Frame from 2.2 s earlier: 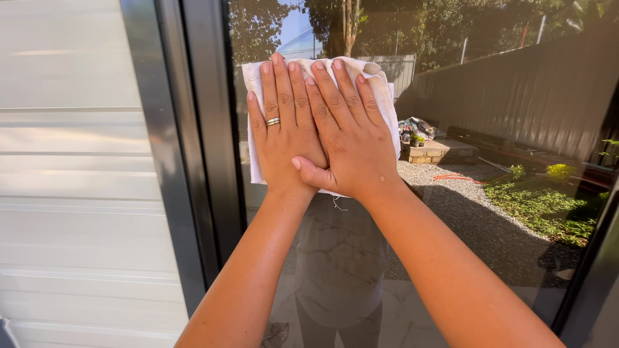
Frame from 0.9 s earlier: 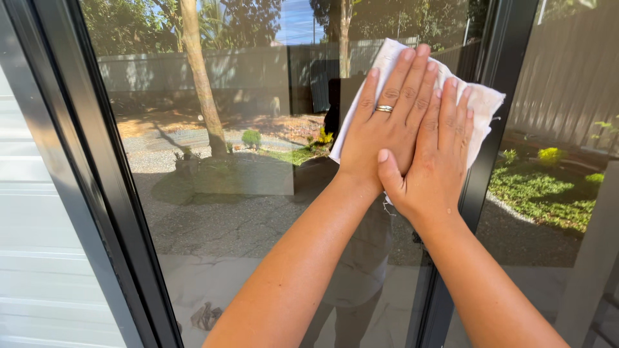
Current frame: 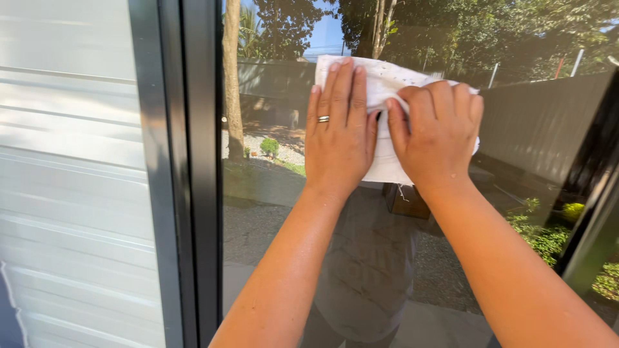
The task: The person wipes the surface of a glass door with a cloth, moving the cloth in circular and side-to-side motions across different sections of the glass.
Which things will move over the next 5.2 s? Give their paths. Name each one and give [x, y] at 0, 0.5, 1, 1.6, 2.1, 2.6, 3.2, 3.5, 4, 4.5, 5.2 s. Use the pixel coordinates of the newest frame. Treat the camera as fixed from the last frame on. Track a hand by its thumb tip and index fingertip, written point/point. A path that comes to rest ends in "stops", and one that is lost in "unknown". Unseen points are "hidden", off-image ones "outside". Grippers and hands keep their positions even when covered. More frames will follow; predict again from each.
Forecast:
white cloth: [389, 120] [303, 117] [298, 139] [395, 156] [484, 206] [473, 190] [357, 127] [306, 128] [302, 132] [341, 130] [496, 160]
left hand: [374, 113]/[364, 75] [296, 93]/[293, 86] [289, 91]/[279, 106] [404, 104]/[385, 114] [541, 166]/[507, 173] [524, 146]/[493, 158] [351, 72]/[340, 88] [286, 80]/[282, 96] [280, 82]/[278, 95] [325, 79]/[318, 95] [542, 106]/[516, 118]
right hand: [394, 103]/[406, 101] [303, 91]/[321, 93] [302, 97]/[319, 112] [411, 111]/[428, 135] [536, 185]/[531, 214] [520, 160]/[523, 184] [369, 74]/[383, 96] [308, 77]/[327, 97] [300, 75]/[321, 96] [344, 74]/[362, 96] [537, 114]/[541, 148]

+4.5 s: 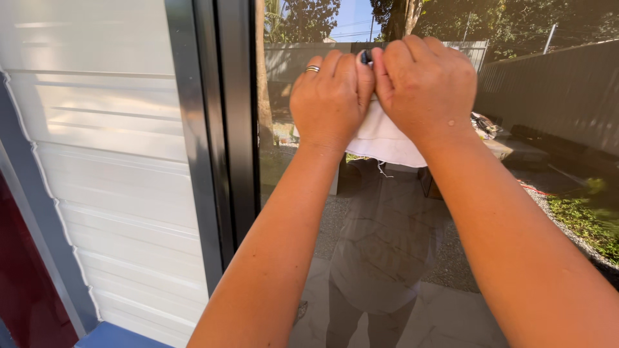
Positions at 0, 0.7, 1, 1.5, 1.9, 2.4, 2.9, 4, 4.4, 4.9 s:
white cloth: [379, 116] [566, 142] [561, 139] [520, 125] [418, 120] [307, 137] [319, 144] [548, 191] [554, 198] [523, 188]
left hand: [361, 60]/[353, 78] outside/[598, 90] outside/[592, 89] [555, 57]/[519, 81] [411, 62]/[394, 81] [290, 97]/[279, 115] [308, 98]/[293, 118] [607, 143]/[563, 151] [613, 152]/[574, 160] [559, 143]/[525, 152]
right hand: [382, 52]/[402, 76] outside [616, 85]/outside [553, 64]/[562, 94] [425, 63]/[445, 84] [304, 98]/[320, 103] [319, 104]/[332, 112] [589, 147]/[589, 177] [592, 158]/[592, 185] [545, 145]/[555, 169]

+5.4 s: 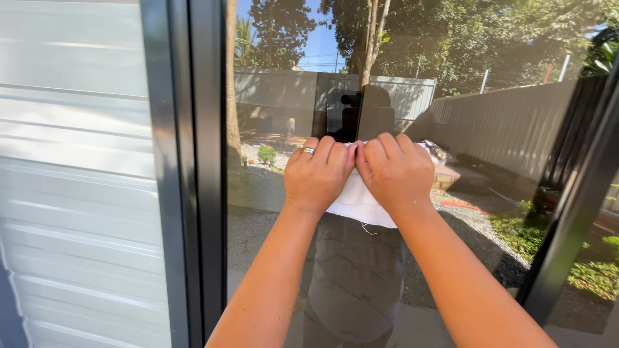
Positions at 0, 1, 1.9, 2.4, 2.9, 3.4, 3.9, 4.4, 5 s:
white cloth: [358, 186] [290, 195] [432, 224] [469, 241] [454, 228] [369, 213] [294, 224] [294, 231] [354, 241]
left hand: [357, 148]/[341, 162] [278, 159]/[268, 175] [447, 182]/[426, 194] [510, 202]/[484, 210] [489, 188]/[470, 198] [376, 167]/[361, 180] [285, 185]/[278, 199] [282, 195]/[277, 209] [354, 206]/[341, 221]
right hand: [364, 151]/[378, 165] [289, 164]/[303, 176] [447, 196]/[456, 215] [496, 215]/[497, 234] [482, 201]/[485, 221] [384, 178]/[397, 196] [299, 194]/[316, 206] [295, 204]/[312, 216] [363, 215]/[376, 229]

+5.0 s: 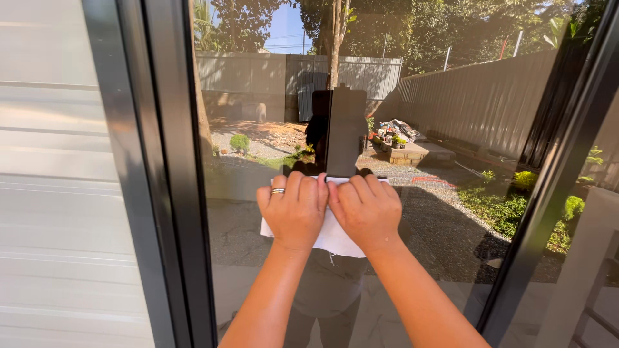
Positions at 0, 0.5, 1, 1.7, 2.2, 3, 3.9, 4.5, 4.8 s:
white cloth: [327, 217] [402, 230] [432, 237] [435, 244] [400, 246] [256, 249] [303, 252] [404, 264] [420, 274]
left hand: [324, 183]/[312, 199] [419, 191]/[399, 204] [464, 201]/[443, 211] [476, 208]/[451, 224] [426, 207]/[405, 225] [246, 223]/[240, 241] [301, 220]/[293, 242] [417, 241]/[400, 255] [438, 251]/[423, 265]
right hand: [334, 192]/[348, 204] [416, 203]/[425, 220] [452, 216]/[452, 221] [461, 220]/[459, 217] [429, 220]/[427, 216] [251, 229]/[253, 225] [308, 237]/[304, 235] [418, 253]/[410, 243] [438, 264]/[430, 255]

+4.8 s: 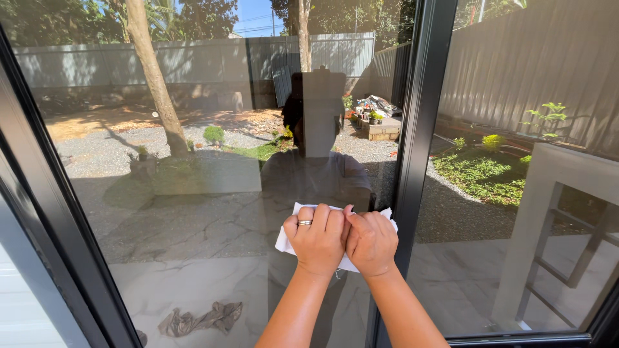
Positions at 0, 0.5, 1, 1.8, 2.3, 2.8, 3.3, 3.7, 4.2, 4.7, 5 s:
white cloth: [337, 238] [340, 234] [294, 230] [189, 271] [191, 269] [242, 259] [323, 260] [335, 261] [339, 260] [268, 268] [220, 272]
left hand: [348, 214]/[339, 229] [347, 215]/[339, 228] [293, 210]/[288, 225] [175, 257]/[177, 276] [177, 249]/[177, 272] [240, 241]/[233, 262] [327, 240]/[316, 260] [341, 243]/[330, 262] [344, 241]/[332, 263] [266, 250]/[255, 271] [213, 258]/[206, 281]
right hand: [355, 227]/[348, 219] [357, 222]/[352, 219] [306, 217]/[306, 215] [183, 269]/[179, 265] [184, 260]/[180, 260] [242, 246]/[241, 251] [336, 249]/[333, 248] [347, 252]/[344, 251] [353, 245]/[353, 248] [282, 253]/[280, 257] [228, 264]/[225, 265]

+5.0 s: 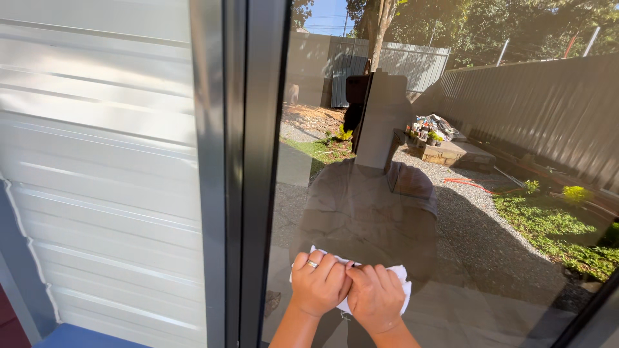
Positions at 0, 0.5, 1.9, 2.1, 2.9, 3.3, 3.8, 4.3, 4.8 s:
white cloth: [350, 282] [323, 287] [443, 316] [469, 329] [476, 326] [416, 320] [325, 322] [286, 333] [372, 337]
left hand: [349, 266]/[334, 287] [316, 270]/[308, 286] [465, 305]/[442, 321] [497, 319]/[471, 334] [499, 318]/[474, 333] [428, 307]/[408, 321] [327, 313]/[316, 312] [273, 327]/[272, 319] [358, 327]/[363, 319]
right hand: [356, 275]/[352, 275] [323, 278]/[319, 278] [453, 317]/[445, 312] [483, 327]/[477, 323] [487, 320]/[484, 324] [423, 323]/[413, 312] [337, 327]/[323, 319] [297, 337]/[286, 330] [387, 340]/[379, 336]

